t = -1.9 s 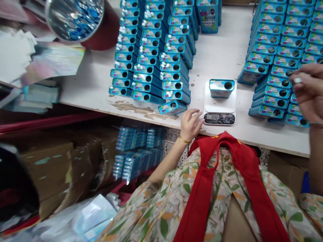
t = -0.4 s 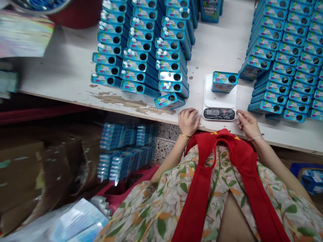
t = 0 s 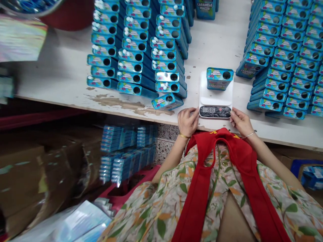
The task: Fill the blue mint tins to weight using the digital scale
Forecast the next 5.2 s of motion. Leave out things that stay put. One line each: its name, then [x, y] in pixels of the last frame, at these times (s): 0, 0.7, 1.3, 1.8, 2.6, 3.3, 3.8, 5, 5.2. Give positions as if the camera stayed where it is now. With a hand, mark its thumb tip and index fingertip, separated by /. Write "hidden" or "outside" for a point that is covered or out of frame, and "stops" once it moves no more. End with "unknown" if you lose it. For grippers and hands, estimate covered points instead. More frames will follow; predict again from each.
blue mint tin: [220, 78] [220, 78] [221, 79] [221, 79] [221, 79] [256, 75] [254, 72] stops
blue mint tin: [206, 8] [206, 8] [206, 8] [206, 8] [206, 8] [206, 8] outside [220, 82] [220, 82]
left hand: [198, 116]/[199, 108] [217, 94]/[212, 76] [211, 91]/[208, 76] [194, 112]/[192, 106] [197, 112]/[196, 106] [251, 85]/[258, 73] [212, 4]/outside [198, 111]/[197, 110] [195, 111]/[195, 110]
right hand: [230, 111]/[229, 109] [236, 112]/[234, 114] [238, 112]/[235, 115] [236, 114]/[236, 115] unknown

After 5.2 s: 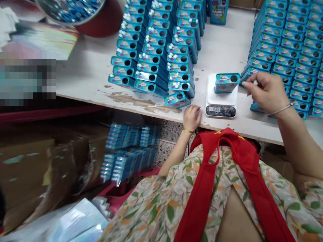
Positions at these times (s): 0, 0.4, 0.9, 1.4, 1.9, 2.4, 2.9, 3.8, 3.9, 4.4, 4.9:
blue mint tin: [227, 83] [227, 83] [227, 83] [227, 93] [224, 91] [223, 83] stops
handful of white mints: hidden hidden hidden [236, 106] [236, 105] [241, 118] [242, 123] [243, 121] [243, 120] [243, 118] [240, 120]
left hand: [201, 111]/[200, 109] [201, 111]/[201, 110] [216, 103]/[205, 85] [225, 98]/[232, 94] [223, 96]/[221, 86] [217, 97]/[210, 76] [201, 100]/[199, 89] [211, 89]/[206, 76] [210, 90]/[205, 78] [202, 102]/[200, 96] [225, 86]/[219, 64]
right hand: [242, 84]/[246, 89] [225, 77]/[231, 78] [239, 77]/[240, 87] [240, 97]/[237, 95] [237, 98]/[234, 97] [242, 110]/[238, 108] [243, 116]/[239, 116] [232, 70]/[234, 68] [234, 69]/[234, 69] [240, 110]/[238, 109] [239, 111]/[236, 114]

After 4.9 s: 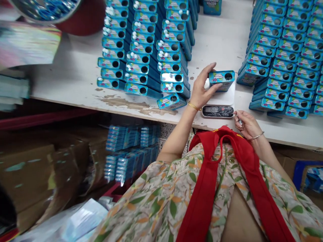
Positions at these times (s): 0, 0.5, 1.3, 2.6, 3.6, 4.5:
blue mint tin: [222, 80] [253, 84] stops
blue mint tin: [212, 7] [212, 7] [212, 7] outside [224, 81] [224, 81]
handful of white mints: [239, 121] [239, 120] [237, 115] [247, 123] [246, 121] [236, 105]
left hand: [222, 86]/[214, 61] [200, 104]/[197, 89] [221, 96]/[216, 74] [236, 7]/[220, 11] [202, 110]/[200, 109] [223, 97]/[210, 72]
right hand: [237, 112]/[234, 114] [237, 112]/[234, 111] [235, 106]/[232, 109] [244, 114]/[240, 118] [240, 118]/[239, 118] [235, 93]/[233, 98]

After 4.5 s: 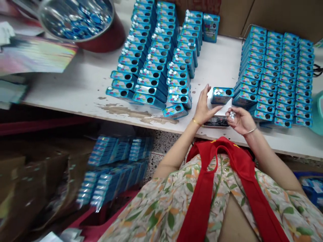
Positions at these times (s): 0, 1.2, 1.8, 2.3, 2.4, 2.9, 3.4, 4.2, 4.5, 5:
blue mint tin: [222, 95] [221, 107] [220, 98] stops
handful of white mints: [232, 116] [227, 116] [238, 126] [239, 133] [239, 133] [238, 132] [236, 128] [238, 133] [242, 135] [241, 135]
left hand: [221, 109]/[210, 89] [218, 110]/[217, 102] [222, 113]/[221, 99] [237, 134]/[237, 134] [237, 134]/[236, 134] [235, 132]/[233, 133] [231, 101]/[231, 100] [227, 108]/[226, 98] [219, 98]/[217, 85] [214, 94]/[214, 80]
right hand: [231, 106]/[230, 110] [227, 108]/[227, 108] [237, 120]/[235, 117] [237, 126]/[235, 124] [237, 126]/[235, 124] [235, 124]/[234, 122] [236, 122]/[234, 119] [238, 126]/[235, 126] [242, 128]/[240, 127] [242, 128]/[239, 127]

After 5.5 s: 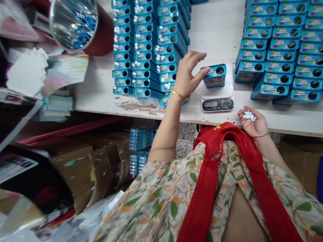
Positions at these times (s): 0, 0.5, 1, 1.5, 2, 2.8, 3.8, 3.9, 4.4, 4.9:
blue mint tin: [214, 75] [236, 76] [251, 79] stops
blue mint tin: [200, 1] [200, 1] [200, 1] outside [218, 72] [217, 74] [217, 74] [217, 74] [222, 75] [248, 89]
handful of white mints: [249, 116] [249, 116] [250, 117] [252, 113] [250, 117] [247, 125] [243, 118] [242, 118] [246, 118] [254, 112]
left hand: [211, 68]/[210, 56] [238, 83]/[238, 69] [249, 68]/[250, 45] outside [221, 71]/[217, 74] [242, 123]/[243, 122] [215, 84]/[210, 70] [217, 86]/[213, 71] [228, 80]/[227, 66] [251, 95]/[252, 81]
right hand: [250, 109]/[246, 107] [249, 110]/[246, 108] [249, 110]/[247, 108] [250, 108]/[246, 108] [248, 111]/[244, 109] [244, 117]/[242, 114] [242, 111]/[239, 107] [242, 111]/[238, 107] [246, 111]/[243, 106] [254, 105]/[252, 100]

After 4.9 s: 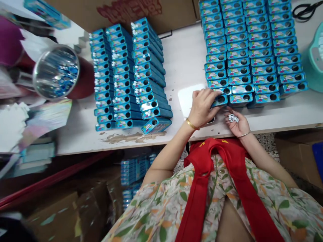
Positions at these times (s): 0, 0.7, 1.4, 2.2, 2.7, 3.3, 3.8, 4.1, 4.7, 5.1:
blue mint tin: [155, 126] [154, 123] [182, 99] [191, 97] [191, 97] [191, 97] [188, 99] [188, 99] [185, 101] [184, 103]
handful of white mints: [233, 118] [232, 123] [229, 129] [223, 124] [221, 127] [219, 124] [214, 122] [209, 120] [203, 114] [204, 115]
left hand: [222, 105]/[220, 94] [161, 124]/[157, 118] [180, 101]/[181, 98] unknown
right hand: [232, 112]/[228, 108] [230, 118]/[228, 114] [227, 120]/[224, 119] [220, 119]/[216, 117] [218, 122]/[213, 120] [216, 118]/[210, 116] [213, 114]/[205, 114] [207, 111]/[199, 109] [202, 105]/[198, 102] [200, 106]/[197, 103]

